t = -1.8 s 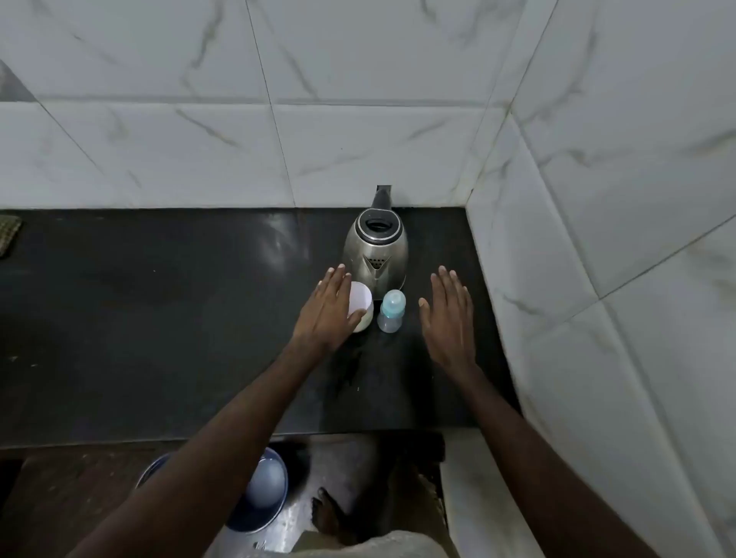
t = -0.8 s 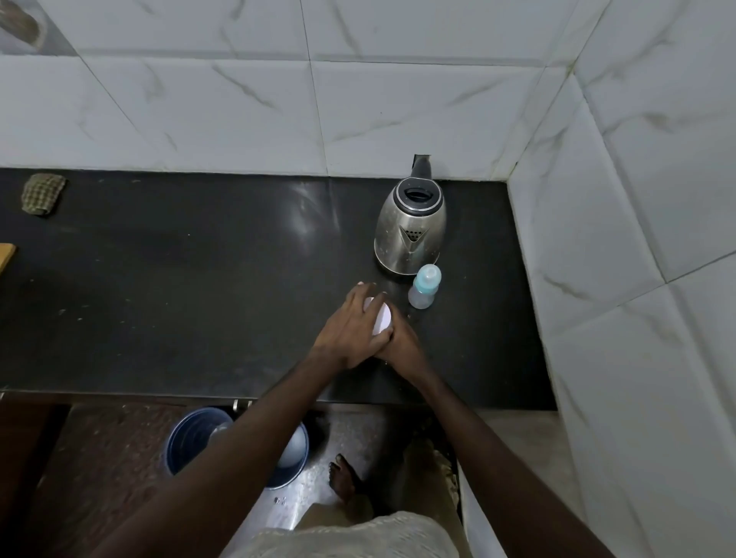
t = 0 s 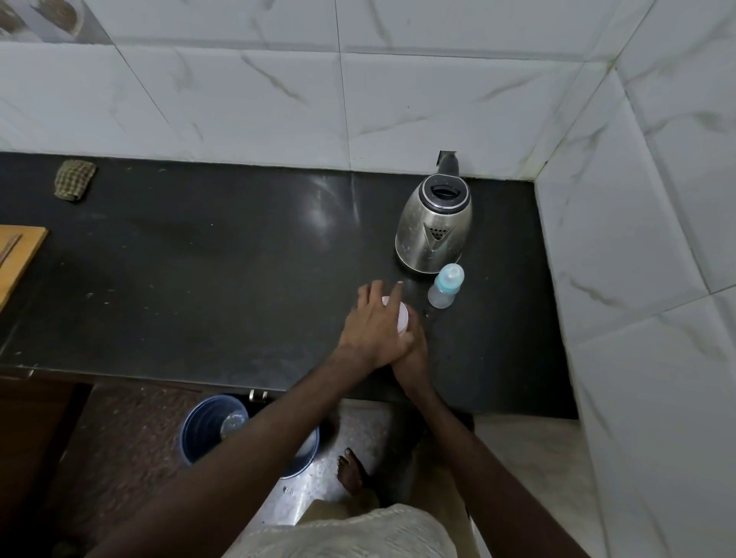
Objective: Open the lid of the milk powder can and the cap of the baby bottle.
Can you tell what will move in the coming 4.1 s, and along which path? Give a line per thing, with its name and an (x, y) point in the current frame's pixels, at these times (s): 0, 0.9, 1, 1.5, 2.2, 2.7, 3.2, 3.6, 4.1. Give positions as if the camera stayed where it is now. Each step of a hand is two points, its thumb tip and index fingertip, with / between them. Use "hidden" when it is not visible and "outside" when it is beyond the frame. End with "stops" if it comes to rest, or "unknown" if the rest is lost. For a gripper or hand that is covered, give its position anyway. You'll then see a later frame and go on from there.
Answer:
round lavender jar lid: (391, 314) (345, 283) (339, 295) (342, 324) stops
clear baby bottle: (443, 293) (443, 293) (443, 293) (442, 293) (442, 342) stops
clear dome bottle cap: (452, 274) (452, 274) (452, 274) (451, 273) (450, 323) (448, 322) (446, 322) (463, 310) (468, 337)
turquoise bottle ring with nipple: (449, 282) (449, 282) (449, 282) (447, 282) (448, 331) (446, 329) stops
left hand: (411, 328)/(398, 289) (365, 291)/(339, 269) (355, 307)/(333, 275) (353, 344)/(332, 305) (442, 386)/(432, 338) (449, 330)/(443, 328) (455, 336)/(444, 326) stops
right hand: (381, 322)/(394, 306) (384, 361)/(412, 313) (408, 365)/(423, 319) (438, 295)/(463, 263) (439, 341)/(455, 315) (440, 335)/(451, 311) (439, 336)/(446, 302) (463, 317)/(459, 294) (468, 336)/(471, 335)

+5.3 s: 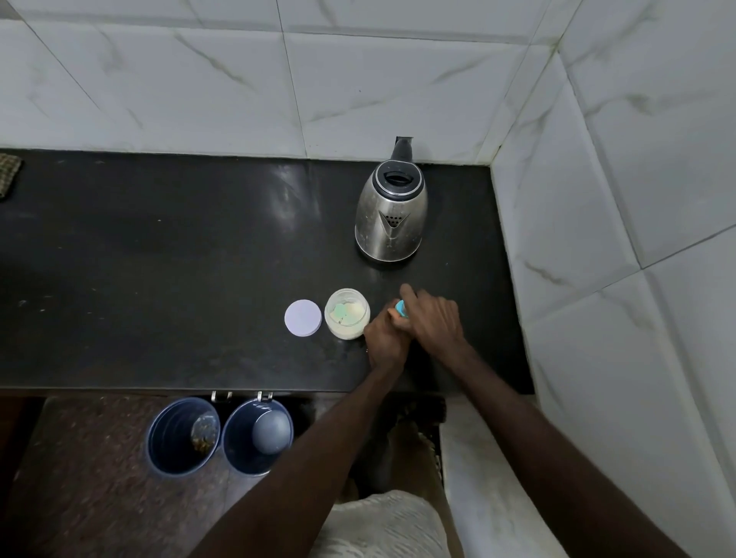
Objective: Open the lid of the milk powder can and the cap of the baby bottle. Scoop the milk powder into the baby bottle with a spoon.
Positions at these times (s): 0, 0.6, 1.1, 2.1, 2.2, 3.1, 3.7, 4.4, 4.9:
clear jar of milk powder: (347, 314) (347, 314) (347, 314) (347, 314) (347, 314) (347, 329) (347, 326) (353, 324) (356, 324)
turquoise bottle ring with nipple: (403, 308) (405, 316) (408, 315) (456, 321) (454, 323) stops
left hand: (404, 313)/(398, 311) (416, 328)/(403, 315) (418, 328)/(404, 311) (395, 341)/(386, 288) (389, 346)/(391, 291) (350, 345)/(343, 305) (356, 340)/(352, 311) (357, 336)/(357, 309) (358, 338)/(360, 307)
right hand: (392, 310)/(408, 296) (412, 318)/(395, 309) (425, 319)/(400, 309) (454, 332)/(461, 310) (451, 336)/(460, 310) (356, 336)/(360, 340) (368, 341)/(362, 335) (362, 332)/(361, 337) (370, 332)/(369, 333)

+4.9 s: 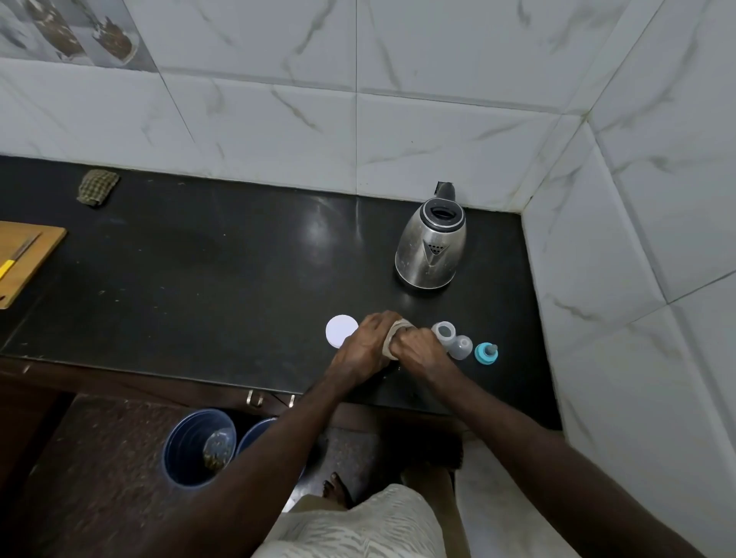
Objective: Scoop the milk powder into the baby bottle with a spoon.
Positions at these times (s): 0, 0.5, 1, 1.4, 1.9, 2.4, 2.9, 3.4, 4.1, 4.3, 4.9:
clear jar of milk powder: (393, 339) (388, 338) (387, 334) (383, 334) (387, 336) (394, 339) (396, 339) (395, 337) (381, 327) stops
small mint green scoop: hidden hidden hidden hidden hidden hidden (399, 342) (401, 346) (423, 325) (448, 321) (455, 332)
left hand: (395, 352)/(399, 323) (395, 347)/(395, 326) (388, 347)/(391, 324) (381, 344)/(381, 320) (392, 349)/(391, 319) (397, 351)/(397, 323) (395, 352)/(397, 320) (393, 355)/(392, 316) (387, 349)/(368, 304) (385, 351)/(356, 298) (450, 351)/(430, 308)
right hand: (407, 348)/(405, 349) (404, 335)/(401, 334) (397, 335)/(394, 339) (395, 331)/(392, 332) (414, 365)/(406, 353) (416, 359)/(408, 353) (412, 348)/(404, 351) (415, 354)/(414, 348) (434, 344)/(436, 340) (460, 338)/(461, 334) (468, 349)/(466, 342)

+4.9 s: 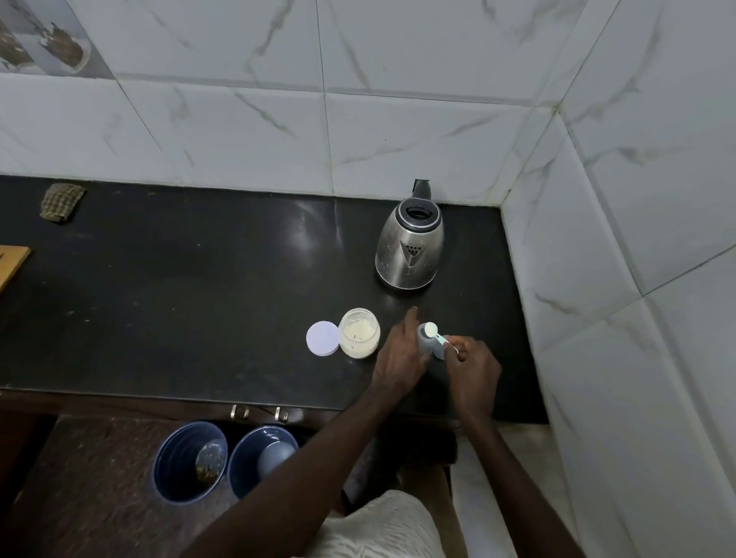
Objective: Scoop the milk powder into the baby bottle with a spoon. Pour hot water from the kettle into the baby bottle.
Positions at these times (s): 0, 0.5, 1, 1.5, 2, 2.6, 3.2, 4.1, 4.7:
small mint green scoop: (436, 334) (432, 334) (433, 335) (437, 329) (359, 329) (358, 341) stops
steel electric kettle: (409, 242) (409, 242) (409, 242) (409, 242) (409, 242) (409, 242) (409, 242) (413, 242) (423, 248)
left hand: (432, 353)/(410, 310) (435, 344)/(408, 307) (435, 348)/(413, 310) (406, 338)/(401, 306) (318, 322)/(319, 305) (333, 321)/(346, 323) (329, 318)/(339, 327) (418, 211)/(391, 235) (430, 243)/(400, 242)
right hand: (450, 350)/(448, 343) (442, 371)/(446, 350) (446, 358)/(447, 348) (445, 348)/(445, 343) (376, 337)/(376, 336) (374, 327)/(368, 327) (393, 336)/(387, 321) (411, 185)/(412, 205) (420, 215)/(423, 218)

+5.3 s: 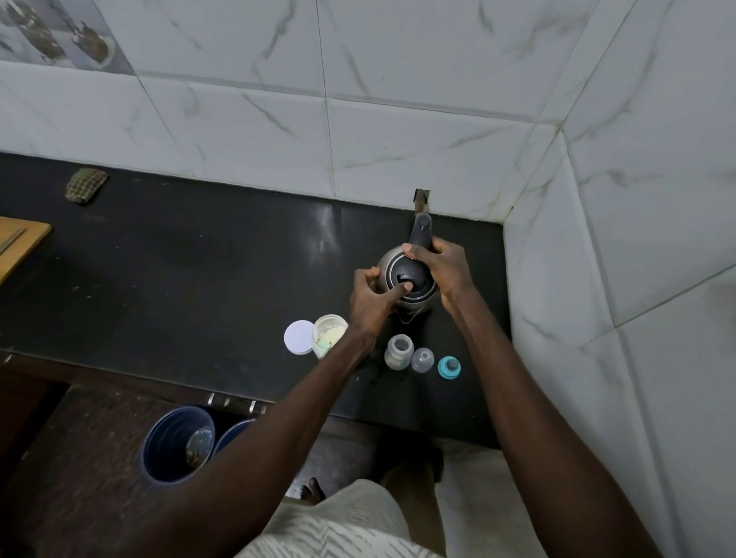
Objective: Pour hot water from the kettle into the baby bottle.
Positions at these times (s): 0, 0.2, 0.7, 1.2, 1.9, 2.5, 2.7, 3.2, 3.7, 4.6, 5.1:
left hand: (412, 282)/(382, 272) (411, 289)/(380, 276) (413, 299)/(385, 284) (408, 303)/(382, 288) stops
right hand: (404, 249)/(411, 254) (402, 255)/(410, 257) (408, 262)/(415, 258) (405, 266)/(414, 256) stops

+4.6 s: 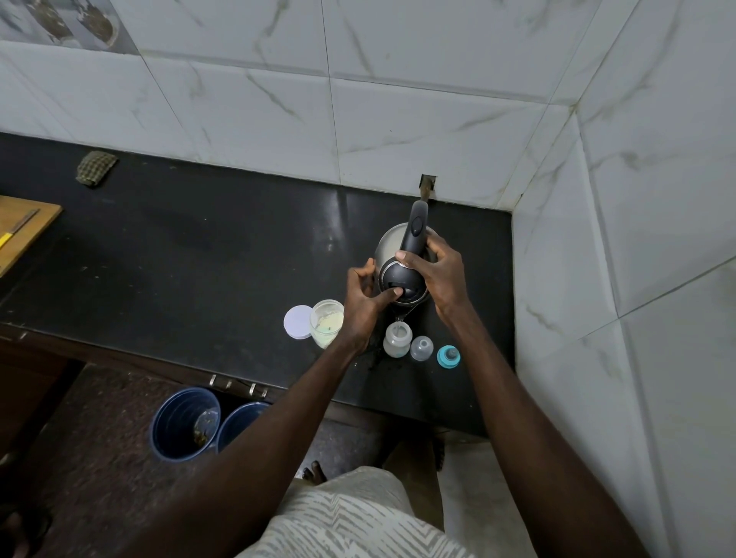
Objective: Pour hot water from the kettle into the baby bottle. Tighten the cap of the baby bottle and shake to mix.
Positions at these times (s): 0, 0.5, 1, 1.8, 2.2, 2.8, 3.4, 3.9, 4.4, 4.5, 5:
turquoise bottle ring with nipple: (449, 357) (449, 357) (449, 357) (449, 357) (441, 355) (407, 337) (384, 337) (383, 339) (387, 338) stops
steel electric kettle: (404, 263) (405, 263) (406, 260) (410, 245) stops
left hand: (399, 294)/(376, 275) (400, 292)/(378, 273) (400, 268)/(379, 257) (411, 215)/(388, 231) (417, 337)/(403, 308) (403, 351)/(394, 335) (395, 350)/(390, 333) (390, 351)/(387, 338) (400, 357)/(392, 335) stops
right hand: (398, 255)/(411, 234) (400, 253)/(412, 236) (403, 233)/(409, 234) (441, 219)/(427, 236) (440, 371)/(437, 350) (409, 349)/(411, 327) (384, 349)/(390, 331) (380, 348)/(385, 324) (384, 337)/(403, 325) (385, 346)/(392, 326) (384, 340)/(402, 328)

